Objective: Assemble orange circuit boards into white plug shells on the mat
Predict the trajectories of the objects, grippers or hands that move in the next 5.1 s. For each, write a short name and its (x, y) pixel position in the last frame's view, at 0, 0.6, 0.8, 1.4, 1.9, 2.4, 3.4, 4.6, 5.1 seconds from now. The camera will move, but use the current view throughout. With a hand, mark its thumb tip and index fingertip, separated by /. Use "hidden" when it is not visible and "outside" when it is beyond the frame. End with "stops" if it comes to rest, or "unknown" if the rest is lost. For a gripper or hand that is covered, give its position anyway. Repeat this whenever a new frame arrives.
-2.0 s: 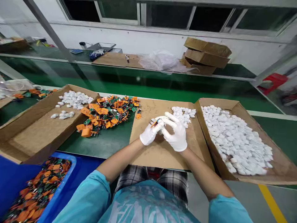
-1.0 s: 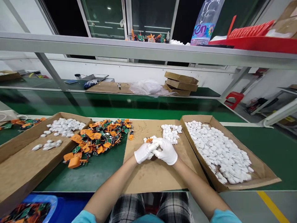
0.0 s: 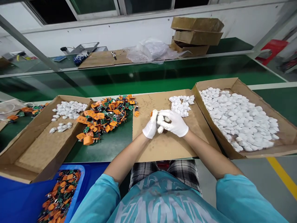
orange circuit board plug: (152, 115) (154, 119) (156, 113) (152, 115) (142, 116) (138, 114) hidden (108, 92) (108, 92)
left hand: (156, 108)/(163, 122) (164, 116)/(160, 119) (162, 112)/(161, 124) (162, 113)/(156, 126) (159, 113)/(156, 125) (159, 111)/(153, 122) (145, 100)/(159, 107) (171, 115)/(164, 126) (143, 102)/(147, 106)
right hand: (158, 120)/(157, 118) (160, 120)/(157, 110) (159, 120)/(158, 114) (157, 121)/(155, 115) (155, 120)/(152, 112) (154, 118)/(152, 112) unknown

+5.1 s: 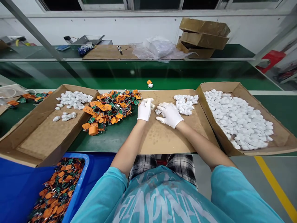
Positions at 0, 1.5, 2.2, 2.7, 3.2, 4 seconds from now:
orange circuit board plug: (141, 107) (141, 107) (141, 107) (152, 109) (165, 112) (173, 113)
left hand: (150, 97)/(153, 101) (161, 100)/(162, 105) (162, 102)/(165, 113) (146, 106)/(145, 105) (168, 102)/(165, 104) (171, 106)/(168, 101)

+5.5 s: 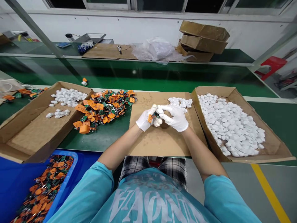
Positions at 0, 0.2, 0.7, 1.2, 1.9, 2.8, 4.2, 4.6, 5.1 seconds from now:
orange circuit board plug: (152, 117) (158, 107) (149, 105) (152, 104) (155, 102) (152, 106) (145, 110) (143, 112) (149, 107)
white plug shell: (160, 111) (165, 104) (160, 111) (159, 112) (157, 113) (158, 114) (156, 110) (154, 113) (156, 116)
left hand: (157, 101)/(159, 114) (160, 108)/(162, 108) (150, 105)/(155, 115) (152, 104)/(153, 121) (153, 106)/(156, 120) (159, 110)/(159, 119) (165, 112)/(163, 108) (162, 112)/(155, 114) (155, 106)/(151, 123)
right hand: (160, 114)/(156, 108) (163, 108)/(160, 102) (154, 112)/(154, 109) (153, 115)/(155, 110) (154, 115)/(153, 108) (154, 119)/(153, 110) (157, 114)/(156, 106) (157, 117)/(153, 109) (153, 121)/(152, 111)

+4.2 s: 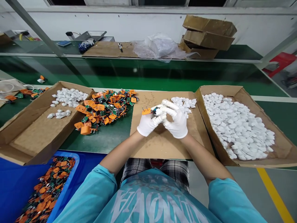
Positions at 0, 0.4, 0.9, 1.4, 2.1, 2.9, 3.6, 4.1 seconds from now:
orange circuit board plug: (148, 111) (146, 113) (152, 108) (148, 112) (148, 113) (155, 107) (154, 107) (150, 110)
white plug shell: (159, 111) (156, 114) (159, 117) (159, 113) (159, 113) (160, 118) (158, 116) (159, 110)
left hand: (168, 114)/(166, 109) (165, 113)/(158, 115) (158, 107)/(154, 125) (159, 108)/(167, 119) (163, 113)/(162, 122) unknown
right hand: (160, 115)/(159, 107) (160, 118)/(156, 111) (156, 123)/(155, 112) (165, 114)/(162, 112) (165, 112)/(162, 113) (156, 122)/(157, 116) (155, 121)/(156, 115) (160, 115)/(158, 107)

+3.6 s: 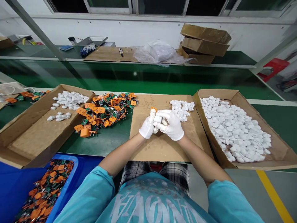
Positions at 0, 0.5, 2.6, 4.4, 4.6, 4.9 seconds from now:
orange circuit board plug: (154, 110) (150, 113) (131, 116) (142, 85) (140, 83) (140, 83)
white plug shell: (158, 119) (158, 113) hidden hidden (140, 87) (140, 87)
left hand: (151, 107)/(162, 126) (159, 112)/(162, 116) (162, 106)/(161, 117) (146, 102)/(157, 104) (142, 101)/(150, 99) (153, 104)/(149, 97)
right hand: (154, 123)/(155, 118) (159, 118)/(158, 110) unknown

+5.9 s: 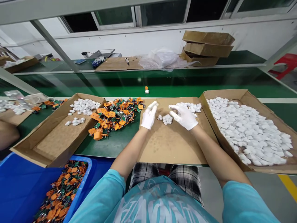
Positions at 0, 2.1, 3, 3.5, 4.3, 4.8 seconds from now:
orange circuit board plug: (141, 107) (141, 107) (157, 111) (164, 112) (167, 118) (169, 118)
left hand: (158, 108)/(158, 102) (159, 116)/(161, 113) (155, 105)/(155, 105) (161, 108)/(158, 109) (168, 112)/(169, 109) (170, 115)/(167, 109)
right hand: (169, 115)/(165, 112) (199, 107)/(199, 105) unknown

